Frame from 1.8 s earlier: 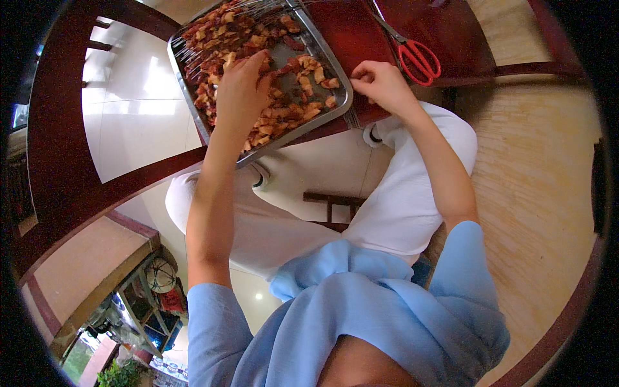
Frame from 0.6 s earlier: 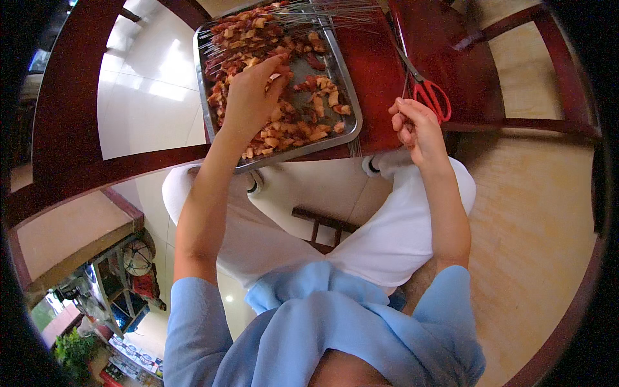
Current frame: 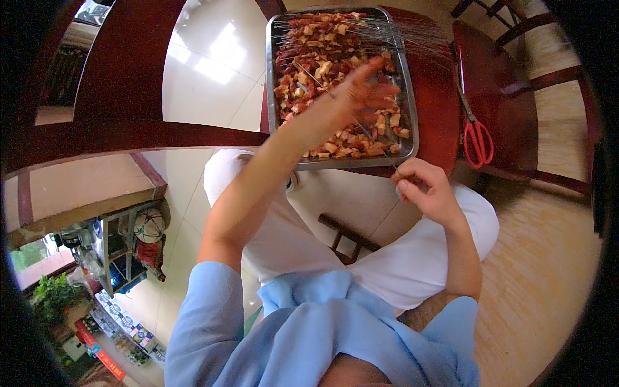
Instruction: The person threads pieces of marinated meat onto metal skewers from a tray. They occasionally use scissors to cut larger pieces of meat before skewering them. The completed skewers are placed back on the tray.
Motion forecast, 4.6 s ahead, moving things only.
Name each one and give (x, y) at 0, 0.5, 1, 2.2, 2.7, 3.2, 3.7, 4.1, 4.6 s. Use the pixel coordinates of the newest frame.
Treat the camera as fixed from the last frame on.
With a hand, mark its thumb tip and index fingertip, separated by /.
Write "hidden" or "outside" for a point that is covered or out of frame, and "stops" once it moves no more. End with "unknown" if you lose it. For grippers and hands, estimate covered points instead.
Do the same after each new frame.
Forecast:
thin metal skewer: (360, 126) (439, 132) (391, 113) (390, 119) stops
handful of marinated meat pieces: hidden (302, 73) (324, 75) (353, 75) (340, 71) (345, 70) (348, 68) (350, 68) (356, 76)
left hand: (359, 76)/(379, 65) (306, 78)/(296, 48) (332, 73)/(332, 55) (358, 83)/(360, 64) (339, 64)/(338, 43) (345, 71)/(342, 45) (345, 71)/(345, 48) (348, 69)/(347, 47) (354, 75)/(353, 57)
right hand: (399, 181)/(399, 181) (443, 140)/(432, 136) (418, 154)/(410, 146) (411, 156)/(405, 138) (410, 156)/(405, 138) (411, 157)/(405, 140) (413, 156)/(409, 139) (415, 151)/(412, 132) (411, 153)/(407, 135)

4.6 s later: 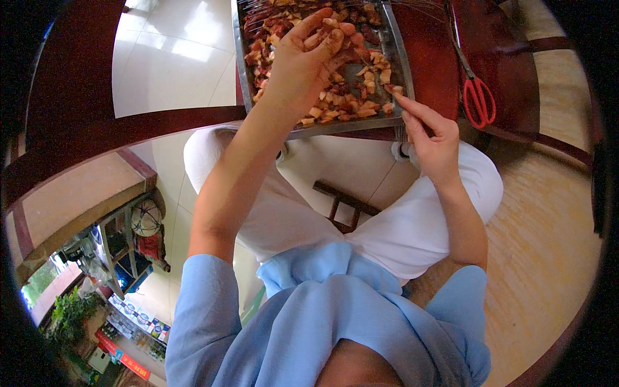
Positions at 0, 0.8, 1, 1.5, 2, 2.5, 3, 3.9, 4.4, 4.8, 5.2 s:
thin metal skewer: (379, 77) (379, 75) (379, 76) (381, 85) (387, 87) (415, 79) (389, 75) (376, 81) stops
handful of marinated meat pieces: (336, 32) (334, 27) (334, 28) (345, 40) (379, 77) (409, 62) (383, 69) (374, 79) stops
handful of marinated meat pieces: hidden hidden hidden hidden hidden (293, 27) (298, 23) (308, 12) (318, 23) (324, 20) (324, 23)
left hand: (333, 31)/(331, 13) (323, 23)/(325, 9) (325, 24)/(327, 12) (338, 35)/(343, 26) (386, 81)/(376, 54) (286, 38)/(278, 15) (303, 37)/(314, 13) (305, 15)/(311, 5) (310, 28)/(319, 16) (315, 30)/(323, 15) (322, 23)/(333, 13)
right hand: (406, 114)/(400, 93) (409, 112)/(403, 95) (409, 113)/(403, 96) (403, 113)/(398, 104) (399, 104)/(397, 110) (422, 103)/(417, 93) (409, 107)/(404, 98) (405, 118)/(398, 112) stops

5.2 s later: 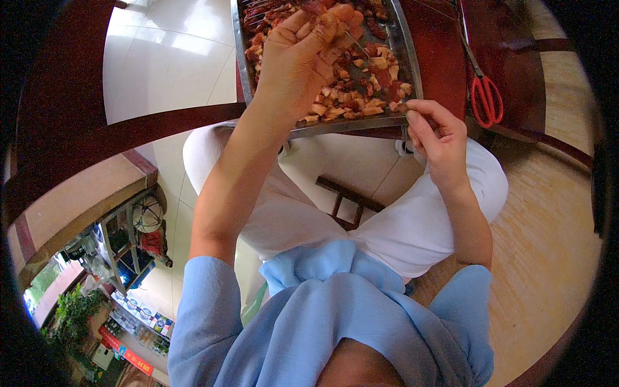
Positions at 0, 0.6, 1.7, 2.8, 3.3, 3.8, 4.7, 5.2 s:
thin metal skewer: (386, 79) (383, 78) (388, 77) outside hidden hidden hidden hidden
thin metal skewer: hidden hidden hidden hidden (403, 125) (409, 133) (454, 110) (404, 100)
handful of marinated meat pieces: (327, 15) (330, 20) (367, 48) outside hidden hidden hidden hidden
left hand: (325, 16)/(337, 5) (308, 8)/outside (374, 59)/(377, 39) (350, 65)/(341, 34) (343, 50)/(340, 28) (343, 44)/(344, 21) (393, 40)/(372, 1) (431, 91)/(424, 35)
right hand: (408, 115)/(402, 107) (408, 115)/(402, 107) (401, 97)/(399, 97) outside (420, 116)/(425, 113) (412, 139)/(417, 144) (456, 110)/(455, 105) (425, 112)/(417, 98)

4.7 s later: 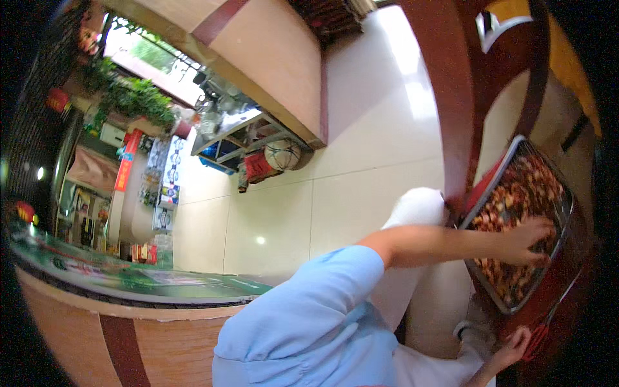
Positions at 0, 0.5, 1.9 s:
thin metal skewer: (517, 331) (511, 298) (521, 269)
left hand: (540, 262)/(553, 231) (527, 305)/(552, 274) (501, 222)/(521, 211)
right hand: (519, 332)/(520, 329) (511, 314)/(515, 304) (516, 302)/(515, 297)

